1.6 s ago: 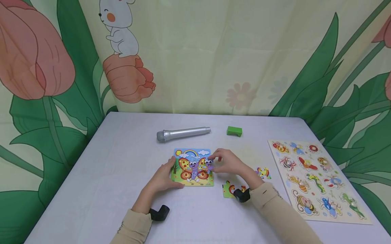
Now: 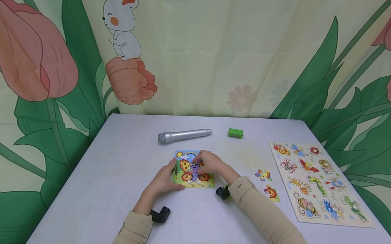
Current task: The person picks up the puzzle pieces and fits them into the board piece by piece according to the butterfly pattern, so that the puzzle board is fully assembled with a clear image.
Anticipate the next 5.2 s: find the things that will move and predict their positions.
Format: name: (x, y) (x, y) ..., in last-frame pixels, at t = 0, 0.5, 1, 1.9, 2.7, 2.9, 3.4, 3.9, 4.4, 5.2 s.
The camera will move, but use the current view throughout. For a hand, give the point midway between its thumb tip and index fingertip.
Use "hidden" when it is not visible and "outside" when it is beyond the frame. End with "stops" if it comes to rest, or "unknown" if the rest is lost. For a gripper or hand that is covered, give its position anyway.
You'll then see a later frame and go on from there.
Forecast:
yellow upper wing puzzle piece: (264, 176) (264, 176) (264, 176) (264, 176) (264, 174) (264, 175) (262, 173) (250, 168) (230, 166) (206, 166)
right hand: (196, 170) (196, 168) (209, 164) (251, 166) (268, 176) (269, 176) (266, 174) (256, 170) (234, 168) (209, 169)

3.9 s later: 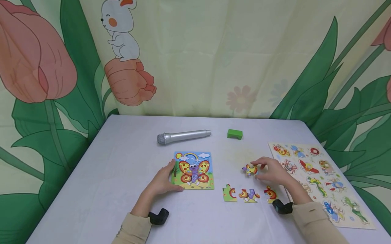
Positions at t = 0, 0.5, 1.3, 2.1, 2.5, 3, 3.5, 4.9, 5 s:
yellow upper wing puzzle piece: (250, 169) (229, 167) (205, 167) stops
right hand: (255, 171) (233, 169) (208, 170) (204, 172) (204, 172) (204, 172) (204, 172) (226, 187) (229, 191)

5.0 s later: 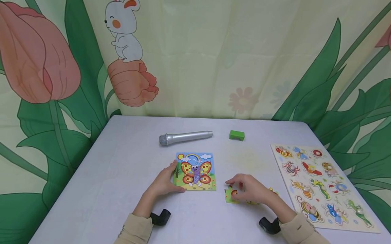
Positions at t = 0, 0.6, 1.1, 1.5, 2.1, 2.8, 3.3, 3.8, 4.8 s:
green corner puzzle piece: (231, 195) (231, 196) (230, 195) (219, 187) (193, 181) (182, 180) stops
right hand: (231, 192) (233, 199) (232, 198) (223, 191) (198, 184) (187, 183) (185, 183) (185, 184) (201, 178)

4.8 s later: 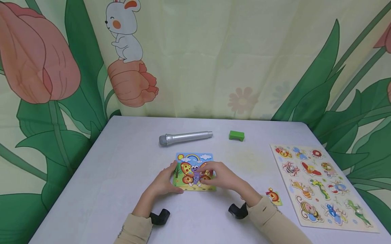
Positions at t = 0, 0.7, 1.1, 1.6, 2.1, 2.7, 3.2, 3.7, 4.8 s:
purple butterfly body puzzle piece: (253, 196) (253, 196) (253, 196) (251, 197) (246, 191) (226, 182) (204, 180) (194, 180) (194, 181)
right hand: (201, 179) (236, 185) (249, 194) (253, 198) (249, 193) (228, 185) (208, 183) (197, 183) (196, 183)

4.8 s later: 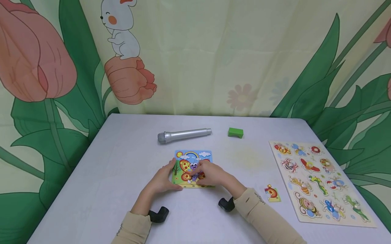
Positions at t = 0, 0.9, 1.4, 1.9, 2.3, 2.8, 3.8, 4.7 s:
red lower wing corner puzzle piece: (272, 194) (272, 194) (272, 194) (272, 194) (273, 194) (272, 194) (236, 182) (206, 178)
right hand: (195, 181) (223, 174) (250, 179) (270, 192) (274, 196) (273, 196) (239, 184) (210, 179)

